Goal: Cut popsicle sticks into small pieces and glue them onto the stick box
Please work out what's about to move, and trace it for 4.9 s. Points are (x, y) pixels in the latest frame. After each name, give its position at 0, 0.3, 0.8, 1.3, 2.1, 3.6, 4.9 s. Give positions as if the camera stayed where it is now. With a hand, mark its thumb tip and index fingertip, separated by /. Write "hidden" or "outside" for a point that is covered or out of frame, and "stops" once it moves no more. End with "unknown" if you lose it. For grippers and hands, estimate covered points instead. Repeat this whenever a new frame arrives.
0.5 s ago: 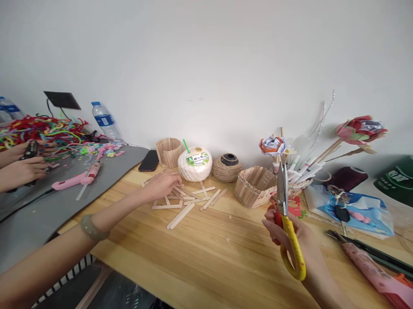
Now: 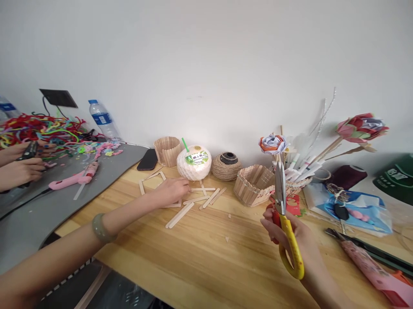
scissors with red and yellow handles: (282, 215) (282, 215) (282, 216) (283, 218) (286, 217) (334, 214) (378, 235)
wooden popsicle stick: (217, 197) (217, 197) (233, 221) (244, 253) (252, 238) hidden (284, 223)
wooden popsicle stick: (211, 198) (211, 198) (214, 199) (204, 190) (205, 194) stops
right hand: (254, 219)/(267, 221) (255, 220)/(266, 220) (256, 220)/(267, 221) (256, 220)/(269, 222) (257, 217)/(269, 221) (298, 208)/(303, 214) (348, 239)/(317, 234)

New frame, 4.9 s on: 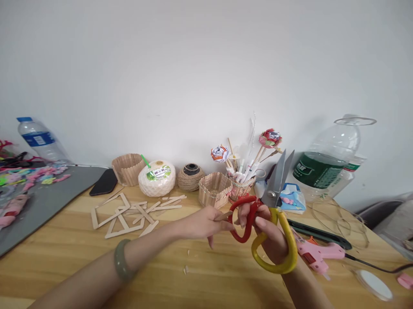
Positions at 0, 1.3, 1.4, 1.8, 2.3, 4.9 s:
scissors with red and yellow handles: (271, 209) (276, 203) (259, 207) (254, 217) (242, 218) (281, 196)
wooden popsicle stick: (225, 216) (195, 194) (196, 196) (215, 210) (217, 215) hidden
left hand: (238, 226)/(238, 234) (212, 205)/(213, 207) (216, 209)/(215, 212) (227, 216)/(219, 218) (220, 219)/(215, 220) unknown
right hand: (256, 216)/(245, 219) (247, 205)/(247, 206) (233, 210)/(235, 207) (223, 221)/(228, 217) (217, 224)/(225, 222) (256, 194)/(262, 196)

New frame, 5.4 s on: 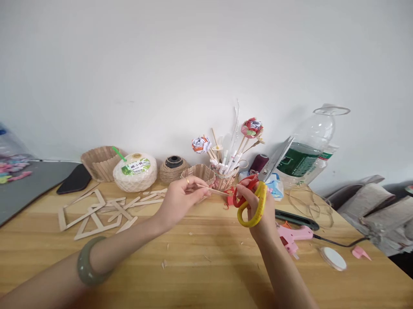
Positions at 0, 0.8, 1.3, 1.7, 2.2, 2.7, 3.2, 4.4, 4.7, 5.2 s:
scissors with red and yellow handles: (259, 185) (221, 199) (219, 199) (220, 198) (220, 198) (218, 197) (217, 198) (222, 195) (225, 195) (216, 203)
wooden popsicle stick: (213, 190) (195, 206) (197, 206) (195, 208) (193, 207) (193, 208) (195, 210) (188, 215) (193, 223) (187, 200)
left hand: (209, 189)/(209, 190) (199, 207)/(195, 207) (201, 204)/(195, 214) (194, 208)/(198, 214) (192, 209)/(205, 210) (189, 217)/(204, 209) (191, 215)/(195, 222) (188, 217)/(200, 221) (190, 222)/(192, 226) (190, 199)/(185, 198)
right hand: (235, 184)/(242, 186) (196, 204)/(207, 205) (194, 204)/(206, 206) (196, 204)/(207, 204) (196, 204)/(208, 201) (195, 205)/(207, 202) (194, 205)/(206, 203) (199, 206)/(209, 202) (201, 205)/(208, 202) (191, 214)/(199, 208)

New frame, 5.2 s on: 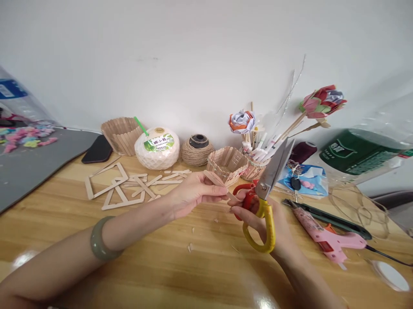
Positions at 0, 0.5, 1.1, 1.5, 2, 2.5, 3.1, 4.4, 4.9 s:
scissors with red and yellow handles: (262, 199) (273, 197) (246, 208) (243, 207) (241, 206) (243, 205) (244, 204) (246, 205) (243, 208)
wooden popsicle stick: (224, 191) (229, 184) (227, 176) (227, 183) (223, 184) (222, 184) (222, 185) (213, 170) (215, 177)
left hand: (230, 191)/(222, 188) (232, 193)/(227, 195) (231, 181)/(225, 183) (234, 182)/(226, 187) (231, 184)/(222, 189) (231, 182)/(222, 186) (232, 184)/(223, 187) (222, 169)/(215, 170) (224, 171)/(222, 189)
right hand: (230, 208)/(237, 200) (239, 199)/(246, 200) (238, 220)/(226, 209) (235, 220)/(222, 210) (231, 218)/(222, 211) unknown

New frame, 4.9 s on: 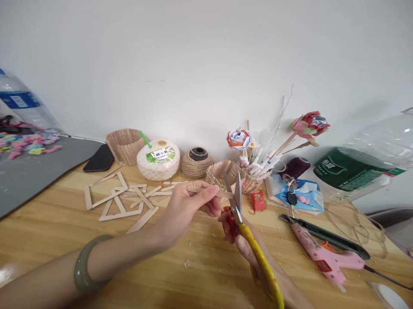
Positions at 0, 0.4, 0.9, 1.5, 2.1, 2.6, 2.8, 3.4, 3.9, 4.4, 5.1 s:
wooden popsicle stick: (213, 191) (211, 188) (207, 185) (205, 182) (208, 181) (218, 189) (217, 191) (217, 194) (217, 192) (213, 187) (208, 183)
left hand: (221, 186)/(219, 203) (219, 182)/(215, 198) (216, 177)/(206, 182) (214, 174)/(205, 182) (214, 176)/(204, 181) (218, 186)/(224, 189) (219, 188)/(223, 206) (221, 190)/(222, 215) (219, 188)/(221, 211) (217, 184)/(217, 203) (213, 182)/(208, 188)
right hand: (236, 236)/(221, 227) (231, 241)/(225, 238) (235, 241)/(226, 237) (228, 242)/(225, 235) (240, 237)/(227, 238) (241, 234)/(231, 237) (240, 232)/(233, 238) (235, 229)/(228, 231) (237, 232)/(232, 234) (235, 232)/(236, 236) (231, 233)/(236, 238)

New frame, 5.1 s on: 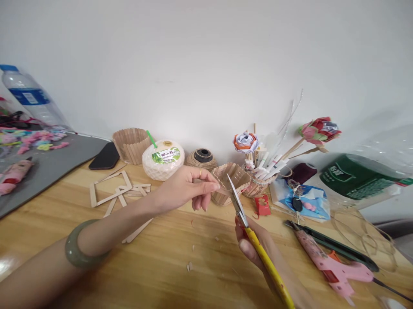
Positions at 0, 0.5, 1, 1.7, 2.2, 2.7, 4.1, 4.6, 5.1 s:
scissors with red and yellow handles: (246, 226) (240, 230) (239, 233) (239, 230) (244, 226) (245, 223) (240, 224) (240, 225) (243, 227)
wooden popsicle stick: (215, 186) (209, 179) (210, 179) (208, 178) (207, 177) (221, 176) (221, 197) (216, 197) (217, 198)
left hand: (220, 185)/(215, 191) (218, 173)/(206, 170) (218, 171)/(206, 171) (216, 171)/(205, 170) (217, 168)/(204, 169) (212, 167)/(222, 173) (227, 195)/(223, 199) (224, 195)/(220, 202) (224, 197)/(220, 204)
right hand: (238, 239)/(242, 244) (234, 248)/(236, 249) (243, 249)/(235, 255) (236, 251)/(237, 253) (241, 239)/(241, 252) (242, 238)/(227, 234) (222, 234)/(235, 233) (224, 233)/(238, 240) (224, 236)/(243, 242)

